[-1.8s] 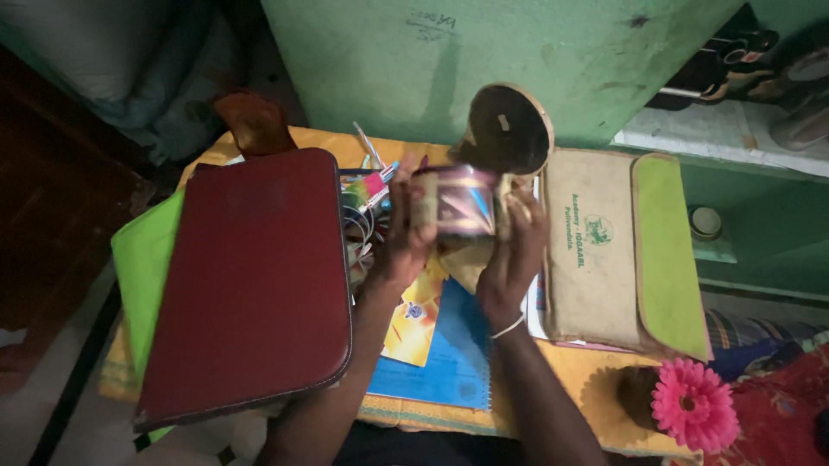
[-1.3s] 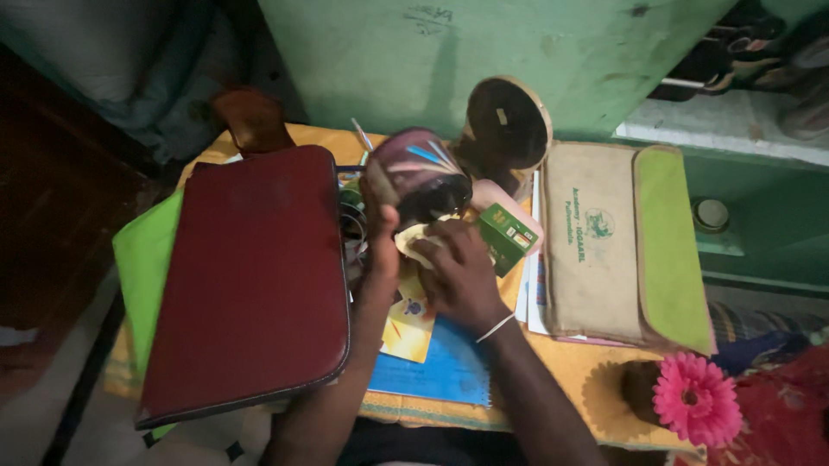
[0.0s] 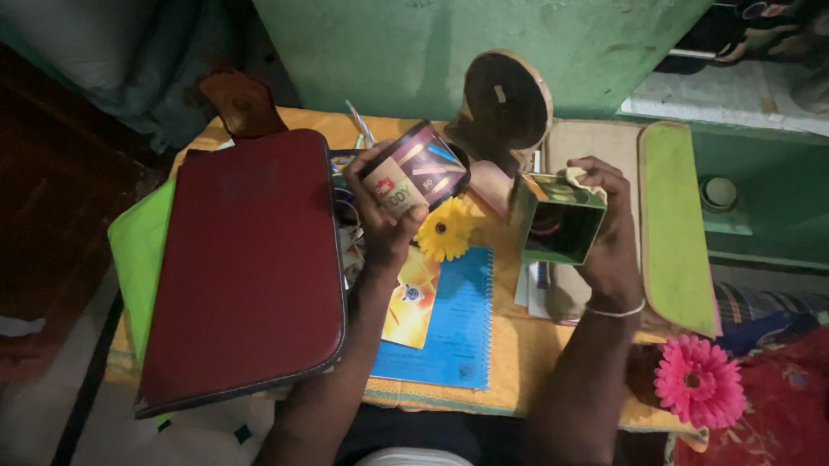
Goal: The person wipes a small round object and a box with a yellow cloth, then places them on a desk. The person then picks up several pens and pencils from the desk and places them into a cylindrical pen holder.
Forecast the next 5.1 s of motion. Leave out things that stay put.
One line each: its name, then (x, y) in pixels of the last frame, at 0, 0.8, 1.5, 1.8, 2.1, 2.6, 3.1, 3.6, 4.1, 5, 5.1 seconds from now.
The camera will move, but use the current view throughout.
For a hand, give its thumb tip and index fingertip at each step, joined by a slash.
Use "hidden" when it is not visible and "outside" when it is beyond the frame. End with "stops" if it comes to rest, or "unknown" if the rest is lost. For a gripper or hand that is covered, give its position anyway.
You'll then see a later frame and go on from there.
cylindrical pen holder with perforated top: (414, 173) (489, 247) (477, 268) stops
yellow cloth: (570, 274) (540, 237) (539, 205) (471, 190) (498, 169) (474, 144) (459, 195) (472, 172) (575, 230) (543, 257) (587, 251)
green open-top box: (557, 219) (549, 183) (461, 200) (447, 209) (452, 208) (437, 196) (433, 159) (425, 173) (457, 196) (451, 193) (449, 199)
left hand: (421, 212)/(377, 150) (480, 261)/(472, 215) (485, 240)/(445, 167) (485, 231)/(448, 168) (479, 230)/(439, 175) (464, 222)/(416, 170) (452, 212)/(398, 172) (447, 206)/(400, 163) (449, 224)/(431, 173) (456, 213)/(424, 164) (456, 213)/(431, 164)
right hand: (537, 230)/(582, 181) (526, 201)/(584, 158) (537, 230)/(564, 171) (480, 221)/(473, 181) (492, 206)/(490, 167) (487, 178)/(483, 141) (427, 234)/(399, 195) (466, 221)/(452, 178) (592, 226)/(608, 199) (588, 245)/(596, 225) (643, 247)/(650, 222)

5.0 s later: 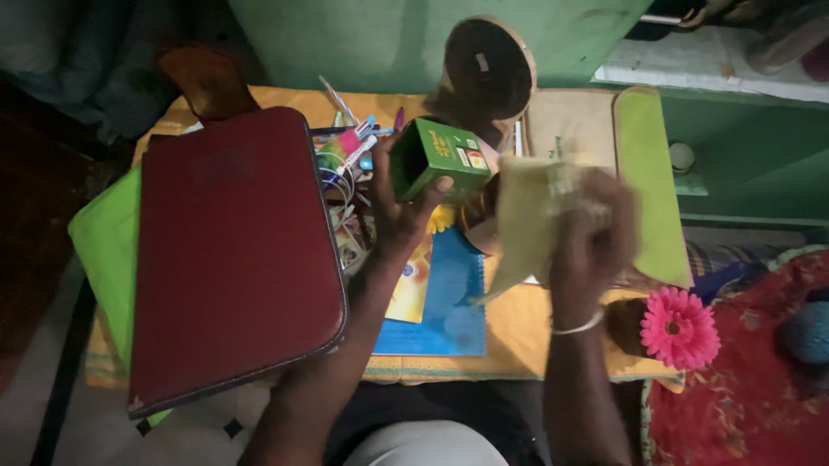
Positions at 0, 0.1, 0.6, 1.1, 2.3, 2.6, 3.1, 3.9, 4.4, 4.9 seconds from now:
yellow cloth: (534, 217) (573, 208) (540, 189) (538, 200) (552, 198) (553, 200) (551, 203) (552, 207) (537, 230) (413, 187)
green open-top box: (439, 162) (438, 167) (446, 160) (476, 169) stops
dark brown glass jar: (422, 132) (422, 132) (422, 132) (422, 132) (425, 148) (424, 146) (407, 156) (412, 180) (405, 183) (412, 157)
left hand: (445, 181)/(409, 135) (447, 181)/(416, 134) (454, 177)/(411, 130) (401, 164)/(394, 141) (428, 186)/(403, 131) (429, 176)/(420, 159) (378, 152)/(378, 153) (368, 150)/(427, 160) (363, 152)/(427, 159) (370, 159)/(416, 150)
right hand: (575, 201)/(582, 181) (624, 199)/(630, 175) (501, 222)/(520, 188) (499, 235)/(534, 177) (528, 218)/(543, 201) (526, 216)/(541, 193) (525, 215)/(539, 193) (531, 217)/(535, 194) (551, 211)/(543, 187) (436, 222)/(424, 187)

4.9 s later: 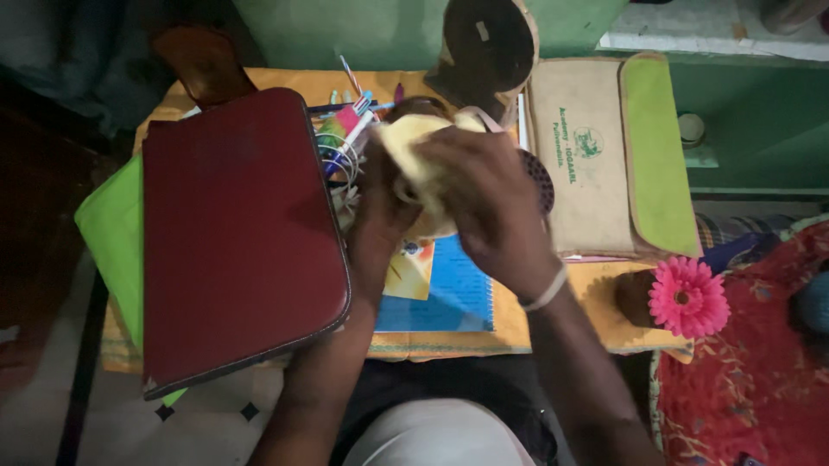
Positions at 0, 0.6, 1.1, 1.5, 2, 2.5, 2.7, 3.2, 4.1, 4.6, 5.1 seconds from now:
cylindrical pen holder with perforated top: (536, 185) (536, 185) (536, 185) (536, 185) (536, 185) (536, 185) (536, 185) (536, 185) (536, 185) (536, 187) (602, 178)
yellow cloth: (417, 153) (477, 212) (425, 188) (438, 212) (460, 196) (467, 211) (442, 238) (441, 259) stops
dark brown glass jar: (414, 129) (451, 174) (436, 175) (426, 176) (454, 158) (446, 173) (415, 151) (489, 185) (587, 113) stops
left hand: (371, 132)/(418, 123) (448, 212)/(454, 137) (366, 205)/(398, 175) (393, 143)/(448, 143) (434, 186)/(454, 139) (417, 183)/(443, 140) (406, 174)/(399, 113) (489, 240)/(475, 138) (456, 177)/(460, 165) (461, 175)/(463, 166) (483, 196)/(472, 163)
right hand: (441, 192)/(428, 154) (492, 110)/(490, 116) (433, 196)/(428, 159) (478, 146)/(465, 122) (500, 133)/(484, 129) (499, 192)/(498, 168) (446, 246)/(470, 196) (474, 231)/(488, 203) (562, 138)/(595, 117) (502, 209)/(550, 151) (563, 198)/(628, 142)

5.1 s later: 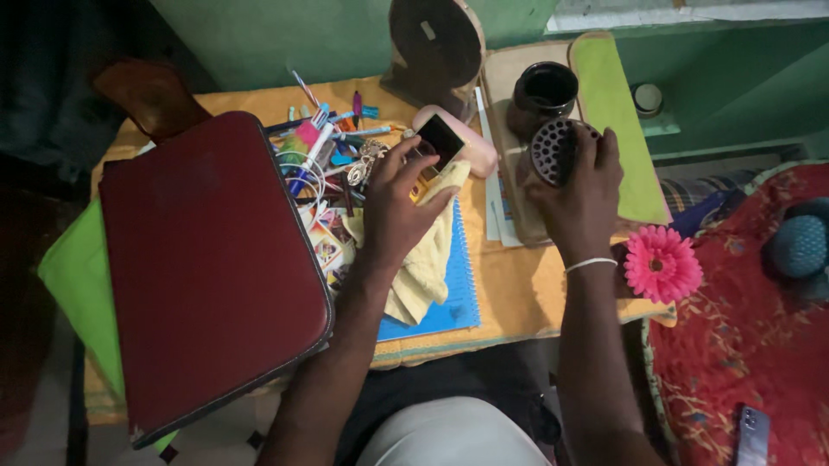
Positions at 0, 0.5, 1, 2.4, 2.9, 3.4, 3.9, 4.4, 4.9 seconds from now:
green open-top box: (435, 142) (434, 146) (496, 201) (480, 227) stops
tangled cream cord: (367, 158) (367, 158) (367, 158) (396, 148) (418, 134) (502, 72) (433, 183) (516, 73) (557, 70)
left hand: (450, 190)/(434, 159) (419, 176)/(412, 164) (424, 172)/(419, 161) (404, 161)/(398, 143) (406, 156)/(391, 123) (427, 174)/(426, 160) (426, 166)/(424, 145) (439, 173)/(428, 149) (429, 174)/(427, 160)
right hand: (530, 180)/(583, 117) (451, 175)/(442, 155) (518, 228)/(521, 211) (400, 176)/(386, 123) (430, 122)/(423, 108) (523, 43)/(524, 33) (437, 189)/(413, 157) (543, 68)/(532, 60) (560, 62)/(562, 53)

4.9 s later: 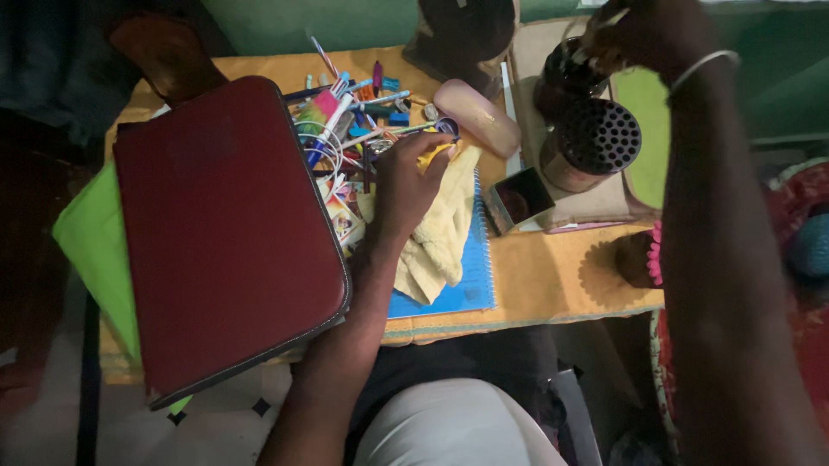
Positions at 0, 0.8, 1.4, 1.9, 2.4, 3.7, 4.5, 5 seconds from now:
tangled cream cord: (591, 45) (569, 52) (569, 52) (569, 52) (569, 52) hidden hidden hidden
small metallic trinket: hidden hidden (408, 130) (407, 116) (407, 103) hidden hidden hidden
left hand: (449, 151)/(448, 136) (376, 151)/(377, 120) (389, 139)/(377, 101) (381, 156)/(374, 101) (385, 150)/(376, 103) (395, 152)/(402, 142) (413, 145)/(408, 133) (394, 114)/(393, 128)
right hand: (594, 38)/(596, 29) (433, 147)/(417, 129) (396, 147)/(384, 115) (397, 145)/(386, 125) (412, 129)/(405, 116) unknown

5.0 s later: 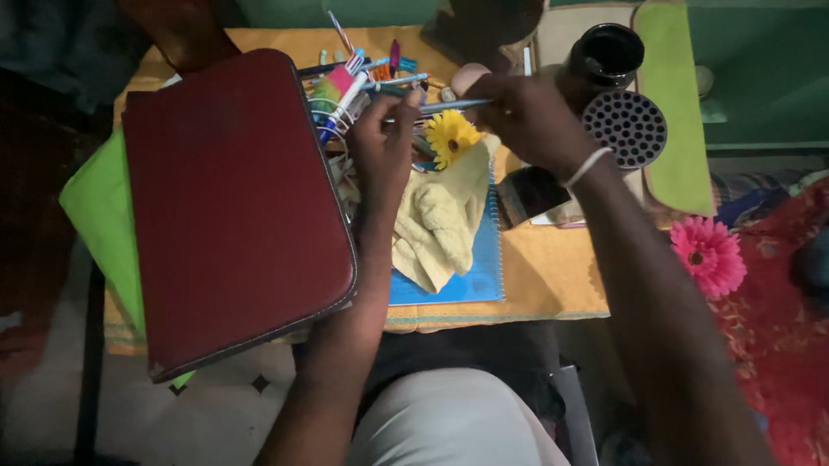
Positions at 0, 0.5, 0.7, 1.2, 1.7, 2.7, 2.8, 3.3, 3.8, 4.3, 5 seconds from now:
yellow cloth: (437, 223) (437, 223) (437, 223) (437, 223) (437, 223) (442, 188) (438, 191) (416, 175) (427, 206) (427, 206) (414, 197)
blue-gray pencil with pink end: (447, 106) (672, 95) (657, 117) (629, 129) (633, 118) stops
white pencil: hidden hidden hidden hidden (433, 113) (450, 76) (437, 77) (578, 75) (726, 74) (697, 84) (681, 88)
left hand: (415, 98)/(412, 112) (421, 121)/(412, 120) (414, 134)/(405, 118) (413, 120)/(422, 98) (400, 101)/(392, 92) (445, 126)/(431, 90) (440, 125)/(420, 89) (407, 101)/(425, 114) (410, 98)/(436, 129) (410, 105)/(431, 127) (379, 97)/(403, 119)
right hand: (479, 113)/(469, 98) (702, 100)/(705, 94) (686, 111)/(684, 103) (635, 112)/(652, 93) (466, 130)/(459, 106) (464, 136)/(470, 126) (455, 144)/(468, 126) (456, 189)/(465, 154) (775, 47)/(768, 61) (728, 50)/(731, 58) (695, 64)/(693, 78)

